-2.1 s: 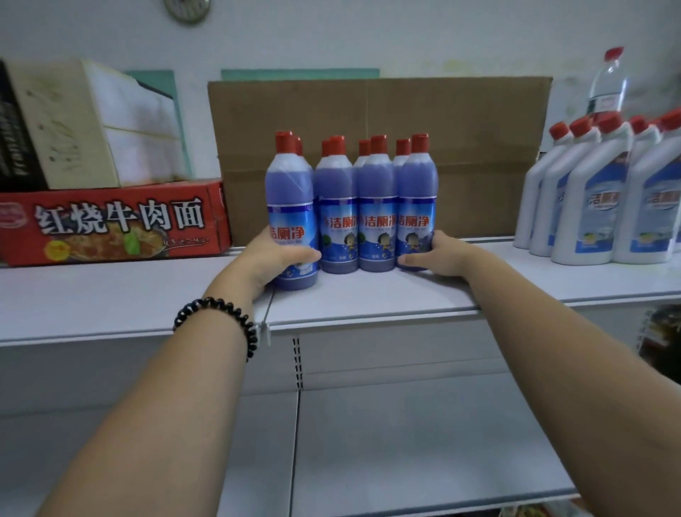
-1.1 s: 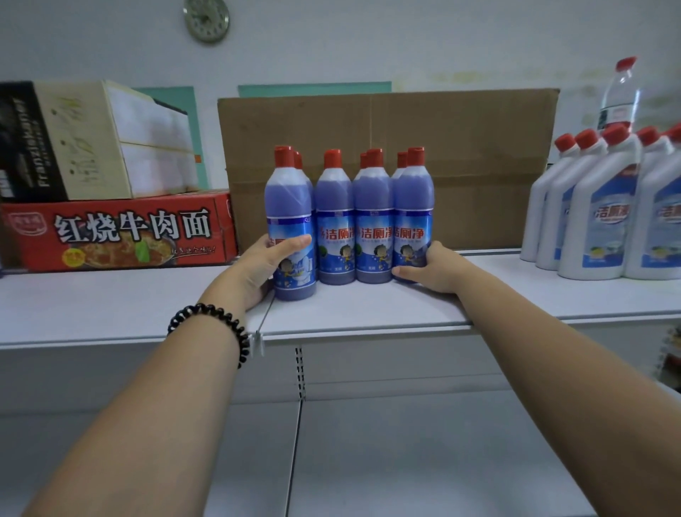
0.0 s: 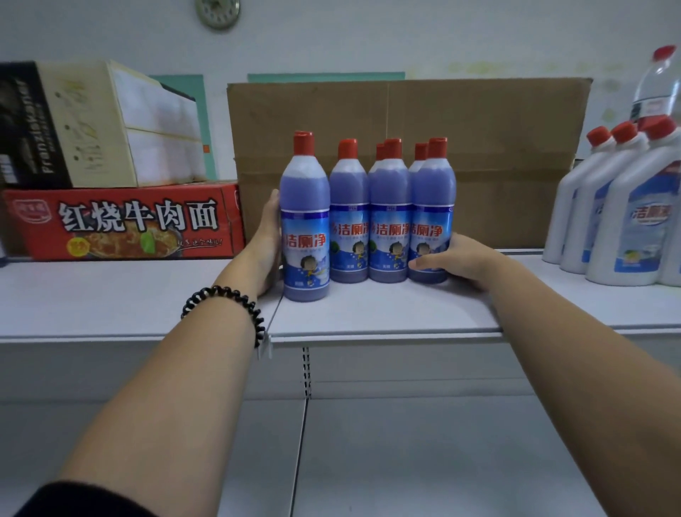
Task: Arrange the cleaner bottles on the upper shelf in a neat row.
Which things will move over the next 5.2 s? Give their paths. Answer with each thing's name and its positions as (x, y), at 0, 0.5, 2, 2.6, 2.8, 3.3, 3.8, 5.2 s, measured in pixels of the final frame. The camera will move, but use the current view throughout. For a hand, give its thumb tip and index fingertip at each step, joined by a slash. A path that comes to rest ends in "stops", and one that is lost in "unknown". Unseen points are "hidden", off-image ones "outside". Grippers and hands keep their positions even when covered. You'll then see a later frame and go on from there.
left hand: (284, 183)/(318, 214) (304, 207)/(319, 211) (315, 231)/(300, 204) (313, 230)/(300, 206) (315, 229)/(300, 207) (307, 291)/(275, 275) (331, 271)/(295, 253) outside
right hand: (406, 269)/(405, 249) (404, 266)/(405, 246) (405, 266)/(408, 246) (402, 261)/(414, 245) (404, 265)/(417, 257) (432, 287)/(442, 283) (400, 301)/(411, 305) outside

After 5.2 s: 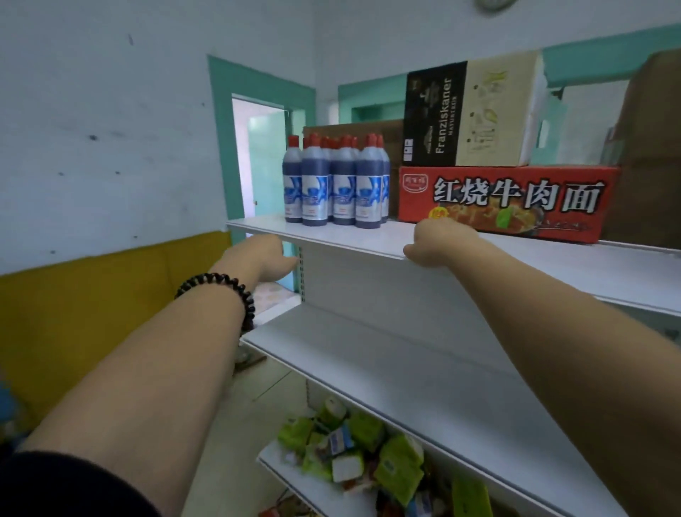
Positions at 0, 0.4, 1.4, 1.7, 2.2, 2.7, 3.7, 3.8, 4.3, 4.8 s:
left hand: (294, 257)/(277, 266) (267, 223)/(255, 232) (298, 216)/(297, 200) (293, 216)/(291, 199) (294, 218)/(292, 198) (295, 216)/(294, 198) (296, 218)/(297, 199) (295, 217)/(293, 199) (296, 219)/(296, 199) (294, 217)/(301, 197)
right hand: (408, 245)/(421, 244) (339, 219)/(350, 217) (301, 212)/(325, 208) (298, 212)/(322, 207) (296, 212)/(324, 206) (294, 210)/(321, 205) (321, 212)/(336, 218) (345, 220)/(360, 221) (353, 224)/(388, 213) (334, 209)/(380, 205)

